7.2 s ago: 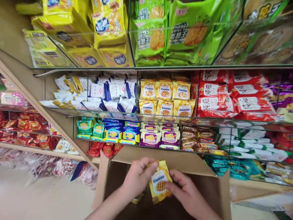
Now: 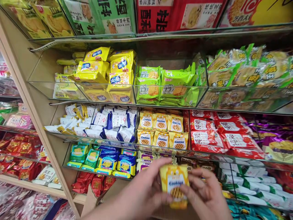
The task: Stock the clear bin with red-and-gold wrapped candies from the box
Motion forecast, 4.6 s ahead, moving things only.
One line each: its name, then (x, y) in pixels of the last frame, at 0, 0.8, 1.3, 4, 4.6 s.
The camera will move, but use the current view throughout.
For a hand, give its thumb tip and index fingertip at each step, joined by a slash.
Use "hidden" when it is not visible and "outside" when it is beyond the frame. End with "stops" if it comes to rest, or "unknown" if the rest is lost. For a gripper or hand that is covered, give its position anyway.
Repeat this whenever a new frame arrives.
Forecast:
yellow cookie packet: (175, 185) (162, 138) (162, 138) (164, 136) (164, 136)
yellow cookie packet: hidden hidden hidden outside (166, 197)
left hand: (171, 196)/(170, 159) (158, 140)/(163, 129) (160, 134)/(163, 125) outside/(152, 209) (153, 184)/(157, 179)

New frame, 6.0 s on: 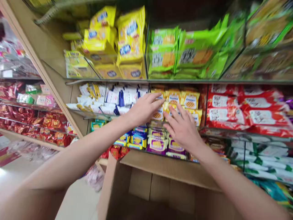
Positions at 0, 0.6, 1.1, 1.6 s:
large open cardboard box: (165, 193) (165, 193) (165, 193) (163, 200)
left hand: (157, 112)/(164, 102) (162, 121)/(167, 105) (159, 129)/(169, 112) (122, 179)/(118, 170)
right hand: (165, 126)/(164, 114) (168, 132)/(165, 116) (188, 172)/(186, 155) outside

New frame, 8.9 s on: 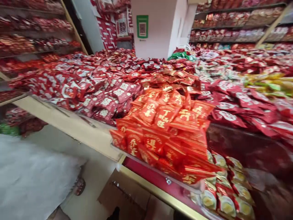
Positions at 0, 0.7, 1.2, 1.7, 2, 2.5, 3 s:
cardboard box of red-and-gold candies: (133, 199) (133, 199) (134, 200) (134, 196) (134, 202) (134, 193) (137, 194)

